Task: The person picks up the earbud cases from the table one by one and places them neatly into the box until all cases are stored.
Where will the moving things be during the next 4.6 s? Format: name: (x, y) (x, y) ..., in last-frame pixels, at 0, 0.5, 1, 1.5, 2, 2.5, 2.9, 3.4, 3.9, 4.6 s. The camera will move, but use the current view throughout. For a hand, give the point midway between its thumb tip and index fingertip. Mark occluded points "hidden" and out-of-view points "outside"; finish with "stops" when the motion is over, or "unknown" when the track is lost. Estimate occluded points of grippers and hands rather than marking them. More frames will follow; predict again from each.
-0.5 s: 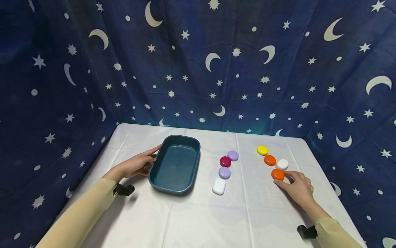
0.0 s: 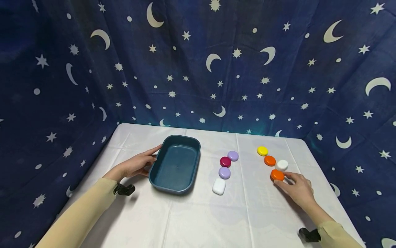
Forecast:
round orange earbud case: (277, 176) (252, 160) (208, 152) (184, 156) (179, 159) (186, 175) stops
right hand: (283, 178) (255, 162) (211, 155) (186, 158) (181, 161) (184, 156) (190, 151) (211, 148) (247, 148) (278, 155)

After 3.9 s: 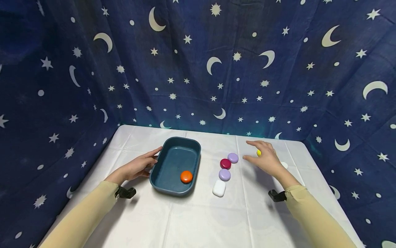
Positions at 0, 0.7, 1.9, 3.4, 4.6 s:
oval white earbud case: (284, 165) (284, 165) (284, 165) (281, 171) (254, 158)
right hand: (247, 150) (278, 157) (287, 167) (284, 173) (258, 159)

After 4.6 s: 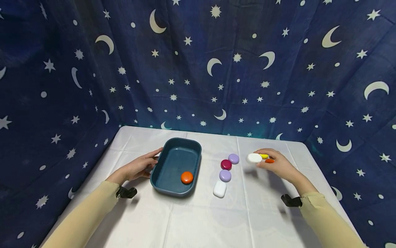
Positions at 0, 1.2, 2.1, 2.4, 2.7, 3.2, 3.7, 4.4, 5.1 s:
oval white earbud case: (254, 158) (192, 154) (181, 166) stops
right hand: (258, 159) (195, 155) (181, 159) (184, 155) (189, 152) (217, 144) (243, 151) (272, 159) (274, 164)

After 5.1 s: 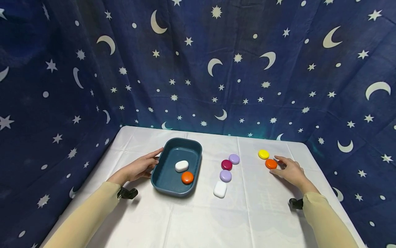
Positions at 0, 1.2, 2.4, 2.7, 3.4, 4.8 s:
round orange earbud case: (271, 164) (271, 164) (251, 152) (232, 152) (192, 156) (174, 174)
right hand: (275, 164) (274, 165) (254, 154) (234, 153) (193, 157) (184, 162)

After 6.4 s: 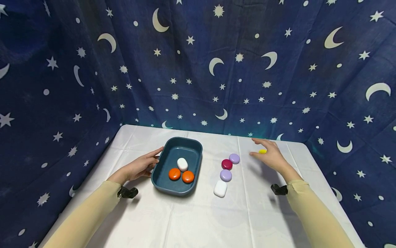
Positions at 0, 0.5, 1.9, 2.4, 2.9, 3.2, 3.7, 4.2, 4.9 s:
round yellow earbud case: (263, 152) (263, 152) (264, 154) (263, 153) (263, 152) (256, 146) (228, 144) (204, 144) (179, 155)
right hand: (253, 146) (263, 149) (267, 156) (267, 155) (266, 154) (258, 148) (230, 144) (205, 144) (180, 156)

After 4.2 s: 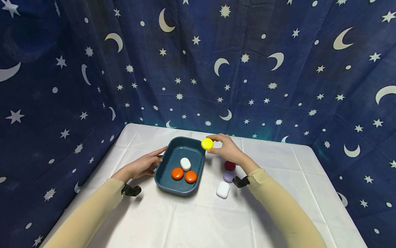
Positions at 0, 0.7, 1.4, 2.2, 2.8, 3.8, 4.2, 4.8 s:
round yellow earbud case: (207, 144) (182, 155) (177, 161) stops
right hand: (208, 145) (183, 156) (189, 148) (222, 144) (238, 154) (239, 160) stops

